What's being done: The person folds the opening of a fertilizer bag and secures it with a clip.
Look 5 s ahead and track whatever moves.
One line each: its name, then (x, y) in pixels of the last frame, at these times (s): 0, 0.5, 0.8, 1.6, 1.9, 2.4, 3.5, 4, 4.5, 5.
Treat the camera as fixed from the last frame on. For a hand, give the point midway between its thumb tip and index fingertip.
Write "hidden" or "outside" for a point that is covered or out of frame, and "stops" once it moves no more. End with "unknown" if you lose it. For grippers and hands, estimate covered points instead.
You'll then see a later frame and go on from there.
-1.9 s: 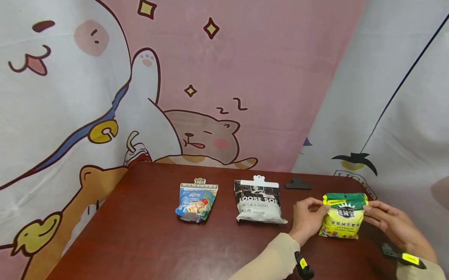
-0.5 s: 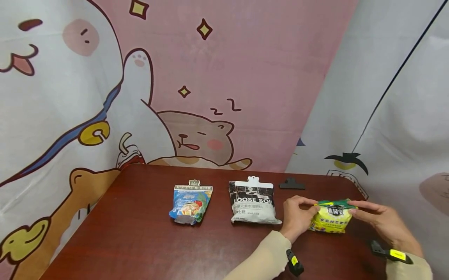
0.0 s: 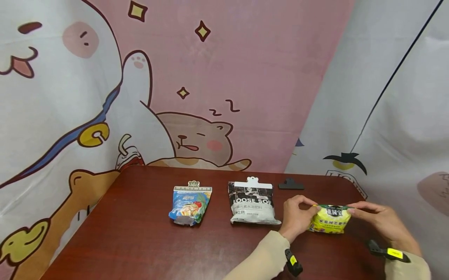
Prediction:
left hand: (326, 207) (331, 207) (335, 208) (334, 209) (333, 209) (333, 209) (328, 208) (323, 207) (321, 203) (310, 186)
right hand: (353, 209) (348, 208) (343, 207) (336, 208) (341, 207) (343, 208) (349, 209) stops

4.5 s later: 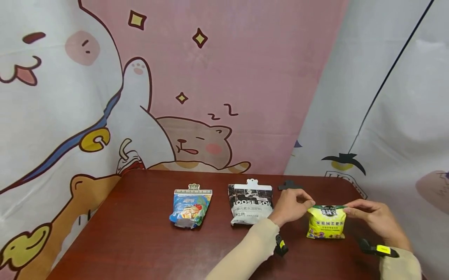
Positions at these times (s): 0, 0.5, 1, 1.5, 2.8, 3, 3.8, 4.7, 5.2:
black bag clip: (290, 185) (290, 185) (290, 185) (290, 185) (297, 190) (298, 190) (299, 184) (309, 187) (311, 190)
left hand: (319, 203) (309, 187) (304, 182) (304, 177) (296, 186) (298, 186) (301, 182) (309, 185) (308, 186)

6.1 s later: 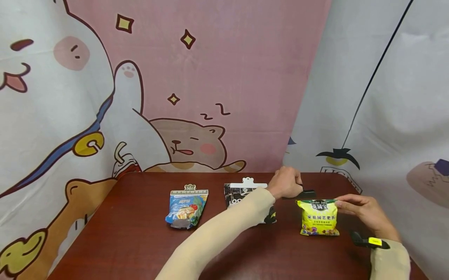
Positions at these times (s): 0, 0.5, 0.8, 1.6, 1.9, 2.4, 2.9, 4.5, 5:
black bag clip: (304, 194) (310, 197) (313, 199) (319, 201) (321, 201) (322, 201) (321, 201) (314, 196) (307, 195)
left hand: (302, 189) (307, 192) (310, 193) (322, 195) (325, 195) (326, 196) (328, 196) (302, 200) (296, 200)
right hand: (342, 202) (341, 202) (341, 202) (342, 202) (342, 203) (343, 203) (343, 203) (337, 201) (329, 200)

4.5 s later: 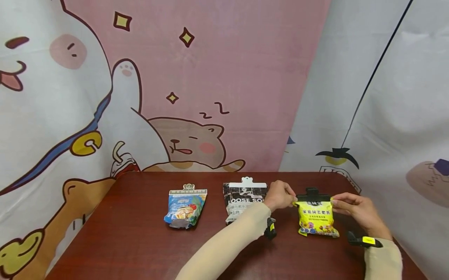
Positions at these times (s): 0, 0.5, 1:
right hand: (337, 201) (328, 199) (327, 200)

